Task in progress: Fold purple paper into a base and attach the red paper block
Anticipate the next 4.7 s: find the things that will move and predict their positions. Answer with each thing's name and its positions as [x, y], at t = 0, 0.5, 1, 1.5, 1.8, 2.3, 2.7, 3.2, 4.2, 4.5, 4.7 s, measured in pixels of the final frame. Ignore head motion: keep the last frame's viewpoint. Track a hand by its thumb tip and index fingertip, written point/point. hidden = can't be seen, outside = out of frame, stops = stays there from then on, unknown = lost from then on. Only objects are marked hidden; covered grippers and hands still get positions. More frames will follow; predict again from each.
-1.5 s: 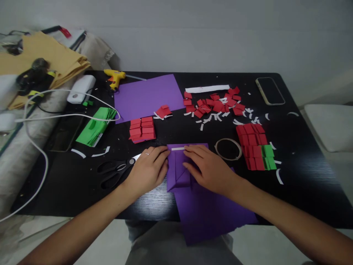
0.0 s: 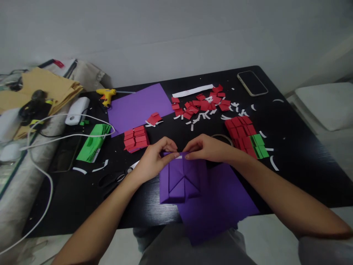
left hand: [179, 154]/[176, 150] [177, 152]/[177, 152] [179, 156]/[181, 153] [179, 155]/[181, 154] [178, 154]/[181, 154] [179, 155]/[180, 154] [179, 154]/[180, 154] [179, 156]/[180, 154] [178, 156]/[179, 157] stops

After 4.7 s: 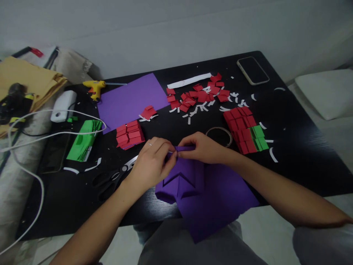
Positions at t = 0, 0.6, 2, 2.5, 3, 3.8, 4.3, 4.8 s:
folded purple paper base: [180, 174] [183, 168] stops
black-handled scissors: [115, 176] [115, 176] [117, 176] [119, 174] [121, 171] [139, 173] [146, 175] [148, 173]
roll of double-sided tape: [219, 138] [219, 138] [193, 170] [202, 160] [192, 170] [188, 189] [185, 193] [185, 196]
short white tape strip: [173, 152] [127, 124] [163, 135] stops
short white tape strip: hidden hidden hidden hidden hidden [185, 154] [182, 159] [180, 161]
left hand: [175, 153]/[175, 153] [126, 125]/[125, 127] [115, 181]/[119, 179] [111, 184]/[111, 179] [109, 187]/[109, 177] [133, 193]/[122, 178] [134, 191]/[126, 183] [136, 190]/[125, 185]
right hand: [177, 155]/[176, 155] [182, 151]/[180, 149] [196, 184]/[187, 149] [204, 176]/[205, 130] [192, 186]/[191, 138] [187, 188]/[180, 138] [185, 191]/[176, 142] [185, 193]/[173, 145]

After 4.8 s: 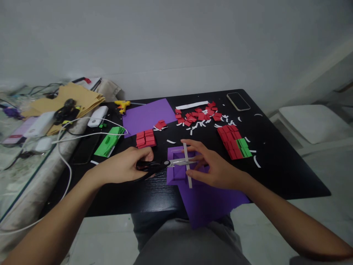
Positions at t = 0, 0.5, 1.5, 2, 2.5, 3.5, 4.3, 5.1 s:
folded purple paper base: [184, 165] [184, 165] [184, 165] [184, 165] [184, 165] [175, 157] stops
black-handled scissors: [160, 165] [155, 160] [147, 160] [134, 167] stops
roll of double-sided tape: [188, 168] [203, 174] [206, 160] [222, 159] stops
short white tape strip: [185, 151] [194, 151] [193, 158] [191, 146] [184, 151] [158, 149] [189, 166] [190, 166]
left hand: [153, 171]/[146, 167] [150, 168]/[143, 163] [162, 157]/[161, 160] [193, 147]/[190, 148] [188, 150]/[184, 153] [167, 161]/[159, 153] [194, 165]/[188, 171] [190, 165]/[189, 169]
right hand: [188, 174]/[182, 140] [202, 176]/[190, 144] [196, 168]/[187, 155] [195, 162]/[187, 142] [195, 152]/[186, 139] [189, 162]/[193, 159] [193, 168]/[189, 168] [194, 169]/[190, 168]

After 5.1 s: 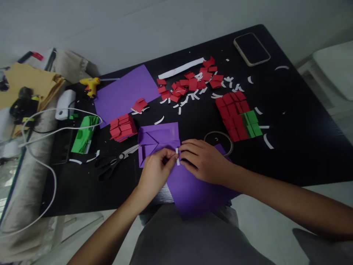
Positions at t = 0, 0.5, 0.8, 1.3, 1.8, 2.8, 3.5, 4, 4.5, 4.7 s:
folded purple paper base: [159, 145] [159, 145] [159, 145] [159, 145] [159, 145] [159, 145] [157, 145] [154, 137] [152, 130] [153, 130]
short white tape strip: [178, 156] [177, 156] [177, 155] [177, 154] [176, 154] [176, 154] [175, 153] [170, 141] [168, 135] [168, 135]
left hand: [177, 155]/[177, 159] [176, 156]/[177, 158] [176, 157]/[177, 159] [175, 156]/[176, 158] [169, 153]/[171, 146] [171, 161]/[175, 147] [172, 160]/[173, 156] [167, 145]/[166, 144] [167, 144]/[170, 141] [168, 145]/[170, 142]
right hand: [181, 160]/[178, 158] [183, 162]/[178, 163] [184, 163]/[177, 163] [185, 166]/[180, 166] [185, 167]/[177, 164] [185, 172]/[175, 162] [182, 150]/[181, 141] [170, 152]/[177, 152] [169, 147]/[173, 147] [171, 146]/[173, 147]

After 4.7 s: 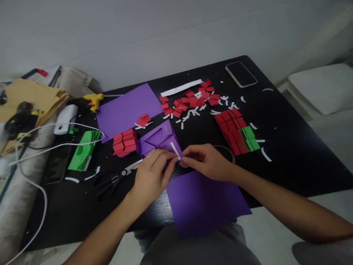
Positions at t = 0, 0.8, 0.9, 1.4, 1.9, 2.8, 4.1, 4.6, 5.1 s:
folded purple paper base: [160, 145] [160, 145] [160, 145] [160, 145] [162, 150] [165, 162] stops
black-handled scissors: [117, 178] [117, 178] [117, 178] [117, 178] [117, 178] [117, 178] [106, 182] [121, 175] [129, 192]
roll of double-sided tape: [222, 156] [222, 156] [222, 156] [222, 156] [222, 156] [219, 154] [173, 179] [165, 189] [164, 198]
short white tape strip: [175, 151] [177, 151] [177, 151] [177, 151] [172, 151] [152, 121] stops
left hand: [175, 160]/[177, 158] [176, 161]/[177, 163] [176, 161]/[177, 163] [177, 162]/[178, 163] [165, 153]/[165, 155] [140, 163]/[142, 161] [100, 196]/[100, 190] [125, 205]/[112, 191] [125, 210]/[114, 207]
right hand: [179, 162]/[180, 163] [180, 161]/[179, 164] [179, 161]/[179, 164] [180, 161]/[180, 164] [180, 164]/[184, 167] [218, 163]/[205, 145] [176, 184]/[170, 150] [165, 189]/[160, 155] [160, 201]/[153, 155]

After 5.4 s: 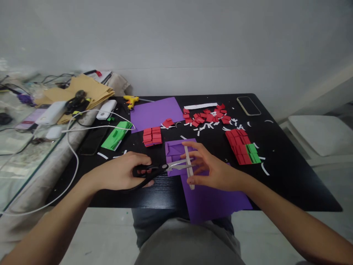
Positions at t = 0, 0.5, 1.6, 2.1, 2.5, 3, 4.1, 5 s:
black-handled scissors: [158, 169] [156, 170] [129, 160] stops
roll of double-sided tape: [190, 170] [191, 175] [219, 161] stops
short white tape strip: [187, 155] [185, 157] [210, 144] [176, 156] [171, 160] [164, 160] [165, 150] [170, 148]
left hand: [154, 181]/[144, 178] [150, 174]/[142, 179] [124, 167]/[123, 165] [172, 158]/[171, 162] [172, 158]/[172, 163] [166, 158]/[163, 164] [167, 150]/[163, 155] [170, 147]/[169, 153]
right hand: [187, 184]/[181, 144] [190, 190]/[180, 149] [213, 168]/[208, 138] [185, 182]/[174, 149] [179, 181]/[168, 151] [171, 161]/[167, 146] [166, 171]/[168, 156] [167, 168]/[169, 154]

